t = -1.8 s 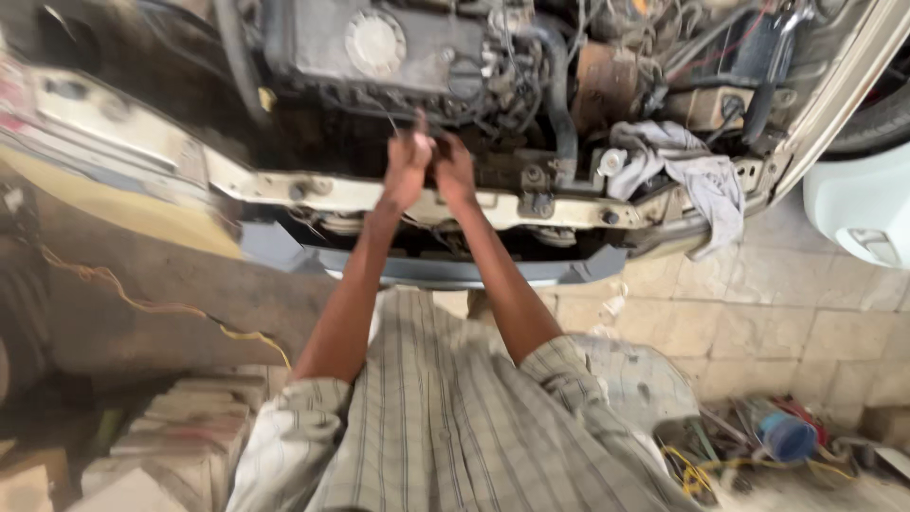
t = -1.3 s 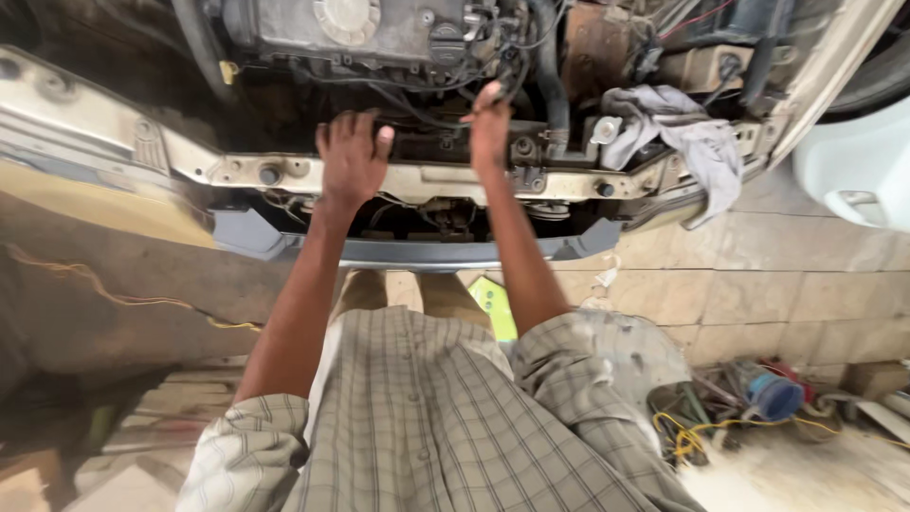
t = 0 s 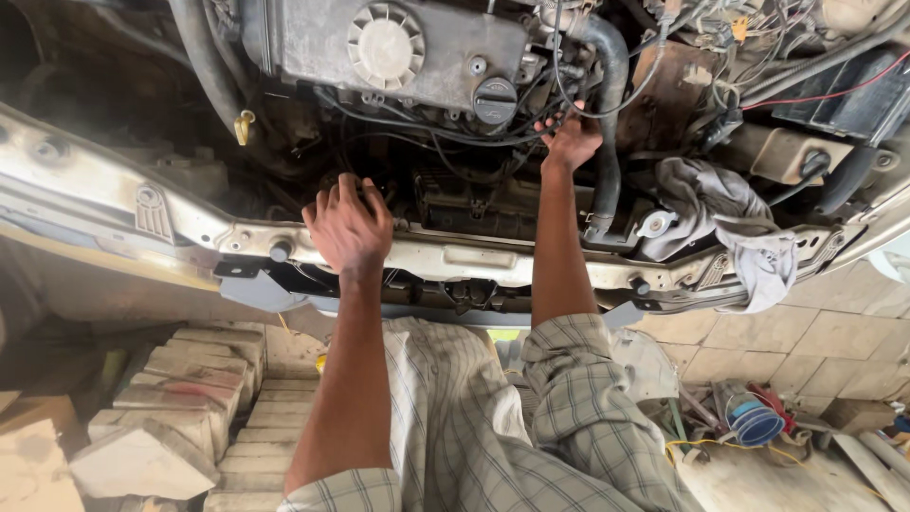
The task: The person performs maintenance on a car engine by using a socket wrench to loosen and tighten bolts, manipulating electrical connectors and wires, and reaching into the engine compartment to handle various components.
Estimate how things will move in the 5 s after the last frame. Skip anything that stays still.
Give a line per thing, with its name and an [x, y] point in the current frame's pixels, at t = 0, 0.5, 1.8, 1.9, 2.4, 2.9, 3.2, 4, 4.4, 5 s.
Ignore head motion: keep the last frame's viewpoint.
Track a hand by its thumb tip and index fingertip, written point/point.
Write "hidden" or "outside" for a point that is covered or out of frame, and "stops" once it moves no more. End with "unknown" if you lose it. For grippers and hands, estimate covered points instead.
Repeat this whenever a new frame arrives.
white round ribbed plastic cap: [385, 47] [385, 47] [385, 47] [385, 47] [385, 47] [385, 47] [385, 47] [366, 55] [475, 89] [394, 49]
metal socket wrench: [364, 196] [363, 198] [364, 194] [364, 194] [362, 196] [364, 194] [365, 197] [347, 191] [338, 188] [350, 185]
right hand: [580, 100]/[567, 108] [569, 98]/[563, 102] [565, 114]/[544, 124] [563, 112]/[542, 122] [535, 114]/[557, 117] [492, 95]/[531, 92] [482, 98]/[515, 87] [355, 80]/[355, 17] [441, 110]/[492, 53] [463, 27]/[485, 2]

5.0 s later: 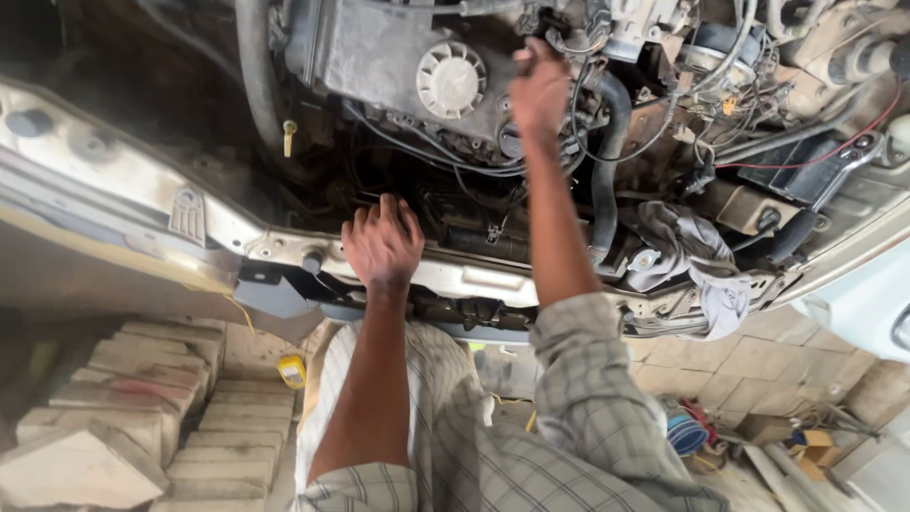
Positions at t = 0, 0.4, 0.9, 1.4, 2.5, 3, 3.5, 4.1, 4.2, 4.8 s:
metal socket wrench: [391, 202] [390, 201] [391, 201] [389, 202] [387, 200] [388, 207] [374, 209] stops
wiring harness with black and orange connector: hidden hidden hidden hidden hidden hidden [306, 50] [408, 50] [394, 35] [337, 18]
right hand: [505, 68]/[529, 50] [538, 50]/[541, 51] [565, 63]/[562, 56] [566, 90]/[570, 89] [531, 21]/[520, 26] [542, 21]/[539, 11] outside outside outside outside

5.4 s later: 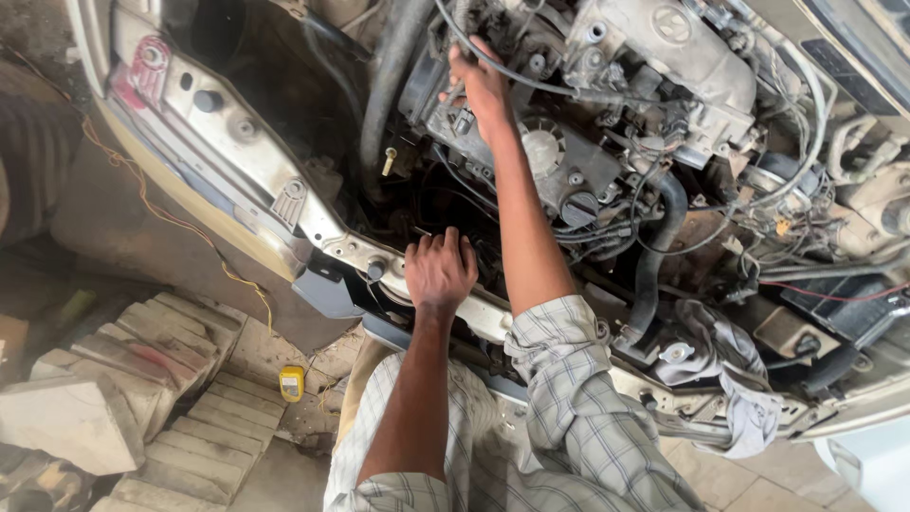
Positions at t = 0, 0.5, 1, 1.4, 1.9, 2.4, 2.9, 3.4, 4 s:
wiring harness with black and orange connector: [461, 107] [424, 100] [445, 114] [520, 115] [510, 126] [508, 119] [499, 119] [445, 117] [445, 117]
right hand: [456, 47]/[453, 44] [506, 101]/[501, 84] [449, 100]/[445, 98] [521, 118]/[514, 128] [524, 124]/[502, 132] [521, 119]/[501, 120] [520, 116]/[500, 136] [484, 95]/[482, 101] [535, 60]/[527, 34]

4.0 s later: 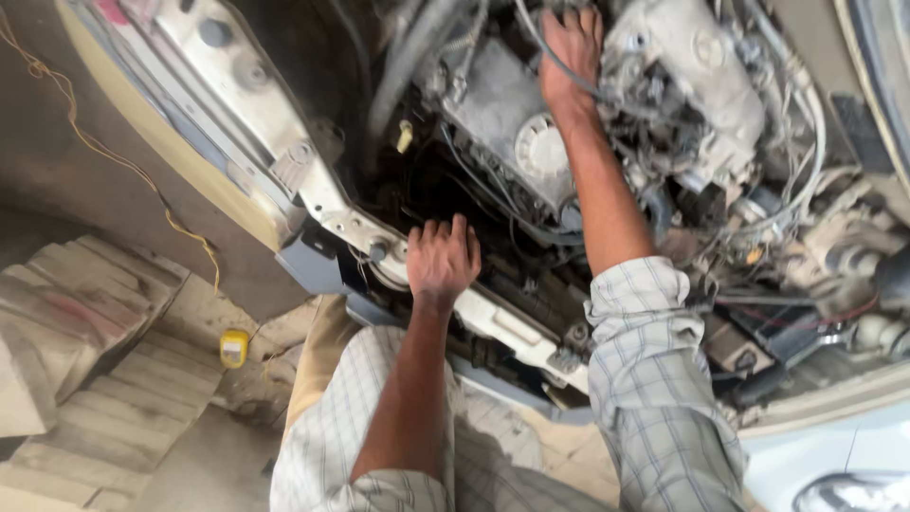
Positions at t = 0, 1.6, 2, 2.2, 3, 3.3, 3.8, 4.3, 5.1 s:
right hand: [555, 26]/outside [535, 32]/[560, 1] [601, 122]/[607, 110] [596, 97]/[606, 98] [615, 96]/[624, 87] [617, 80]/[652, 90] [611, 80]/[622, 97] [619, 81]/[631, 103] [641, 151]/[640, 155]

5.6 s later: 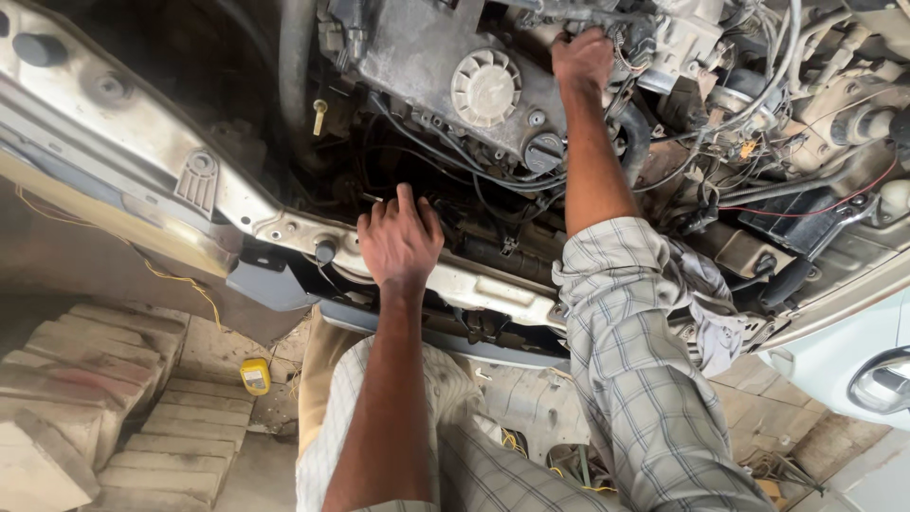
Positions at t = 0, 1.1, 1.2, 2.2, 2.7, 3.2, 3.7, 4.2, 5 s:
metal socket wrench: [391, 202] [390, 194] [387, 187] [411, 198] [408, 205] [411, 203] [408, 205] [413, 205] [351, 93]
left hand: [420, 199]/[408, 201] [419, 196]/[407, 192] [419, 197]/[408, 193] [415, 194]/[404, 194] [413, 196]/[401, 196] [416, 196]/[405, 200] [414, 193]/[400, 192] [425, 189]/[409, 188] [359, 83]/[360, 97]
right hand: [562, 30]/[587, 43] [571, 36]/[593, 39] [573, 33]/[598, 40] [539, 108]/[546, 101] [574, 67]/[558, 57] [581, 77]/[568, 56] [595, 166]/[595, 171] [629, 268]/[645, 261] [626, 267]/[645, 271]

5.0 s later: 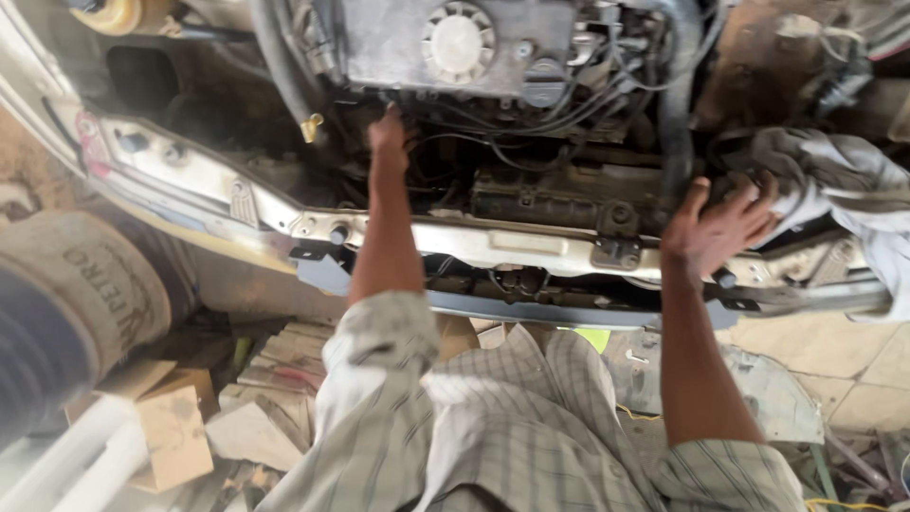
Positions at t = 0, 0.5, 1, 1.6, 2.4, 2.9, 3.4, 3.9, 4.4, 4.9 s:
metal socket wrench: [391, 114] [454, 121] [451, 116] [438, 95] [436, 90] [440, 97] [430, 103] [418, 109] [405, 96] [438, 122]
left hand: [392, 102]/[402, 114] [453, 107]/[460, 115] [437, 106]/[450, 108] [432, 93]/[445, 106] [442, 94]/[442, 97] [450, 90]/[442, 96] unknown
right hand: [703, 178]/[742, 175] [701, 173]/[726, 173] [707, 172]/[731, 168] [711, 166]/[738, 170] [714, 173]/[731, 172] [714, 173]/[730, 170] [712, 168]/[744, 156] [696, 172]/[723, 156] [704, 179]/[728, 163] [711, 173]/[732, 156]

